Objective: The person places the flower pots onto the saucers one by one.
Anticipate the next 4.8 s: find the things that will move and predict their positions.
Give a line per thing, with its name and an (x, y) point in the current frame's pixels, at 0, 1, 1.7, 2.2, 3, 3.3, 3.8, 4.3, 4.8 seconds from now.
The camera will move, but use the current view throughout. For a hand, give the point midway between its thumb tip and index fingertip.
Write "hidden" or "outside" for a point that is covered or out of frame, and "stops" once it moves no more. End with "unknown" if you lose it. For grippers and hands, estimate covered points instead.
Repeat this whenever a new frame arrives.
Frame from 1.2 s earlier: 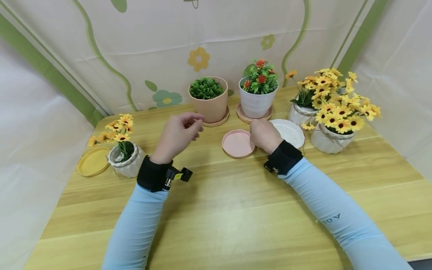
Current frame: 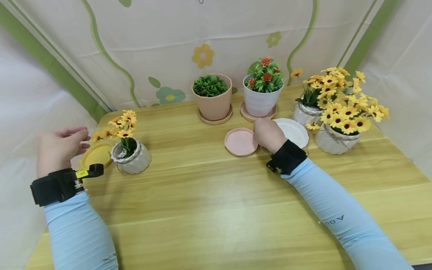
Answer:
small white pot with a few yellow daisies: (130, 154) (130, 154) (130, 154) (132, 155) (135, 152) (139, 149) (156, 137) (186, 132) (205, 128)
left hand: (87, 129) (114, 148) (119, 152) (119, 154) (121, 151) (125, 145) (143, 129) (175, 123) (195, 118)

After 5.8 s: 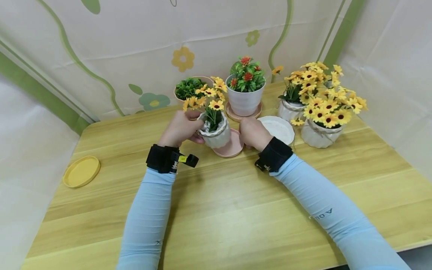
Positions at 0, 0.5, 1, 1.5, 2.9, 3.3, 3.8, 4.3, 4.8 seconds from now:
small white pot with a few yellow daisies: (215, 129) (220, 130) (223, 133) stops
white saucer: (277, 131) (277, 131) (277, 131) (277, 131) (277, 131) (277, 131) (277, 131) (268, 136) (266, 135)
left hand: (204, 121) (209, 121) (213, 122) (214, 123) (217, 123) (215, 123) (196, 125) (179, 131) (175, 132)
right hand: (243, 139) (242, 137) (241, 135) (242, 135) (242, 133) (252, 127) (267, 138) (276, 152) (277, 147)

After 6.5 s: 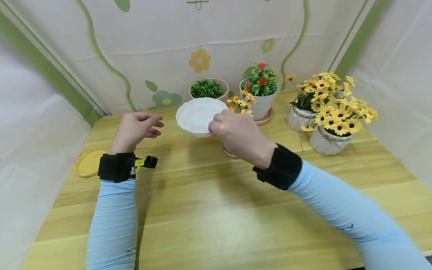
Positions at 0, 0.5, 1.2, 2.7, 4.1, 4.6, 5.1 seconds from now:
white saucer: hidden (194, 135) (196, 146) stops

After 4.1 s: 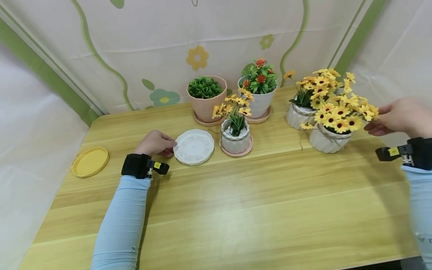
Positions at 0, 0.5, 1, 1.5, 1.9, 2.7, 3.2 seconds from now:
white twine-tied pot with dense yellow daisies: (333, 131) (333, 131) (333, 131) (333, 131) (333, 131) (339, 115) (320, 89)

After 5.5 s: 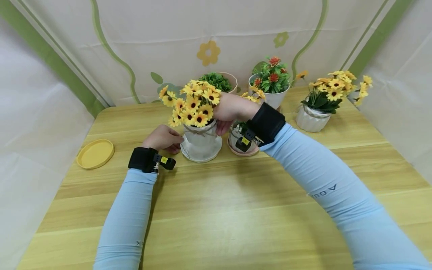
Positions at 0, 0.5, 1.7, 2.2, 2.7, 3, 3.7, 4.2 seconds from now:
white twine-tied pot with dense yellow daisies: (199, 126) (197, 133) (198, 137) stops
right hand: (214, 118) (209, 121) (210, 133) (210, 136) (210, 130) (212, 130) (212, 137) (219, 150)

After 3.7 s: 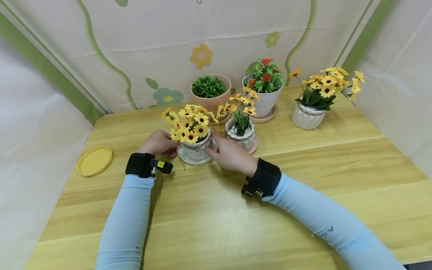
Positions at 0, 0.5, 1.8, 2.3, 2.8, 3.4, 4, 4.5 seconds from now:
yellow saucer: (94, 160) (94, 160) (94, 160) (100, 156) (105, 152) (124, 123) (155, 107) (199, 103)
right hand: (208, 139) (215, 151) (218, 156) (219, 155) (218, 155) (223, 130) (246, 107) (258, 101)

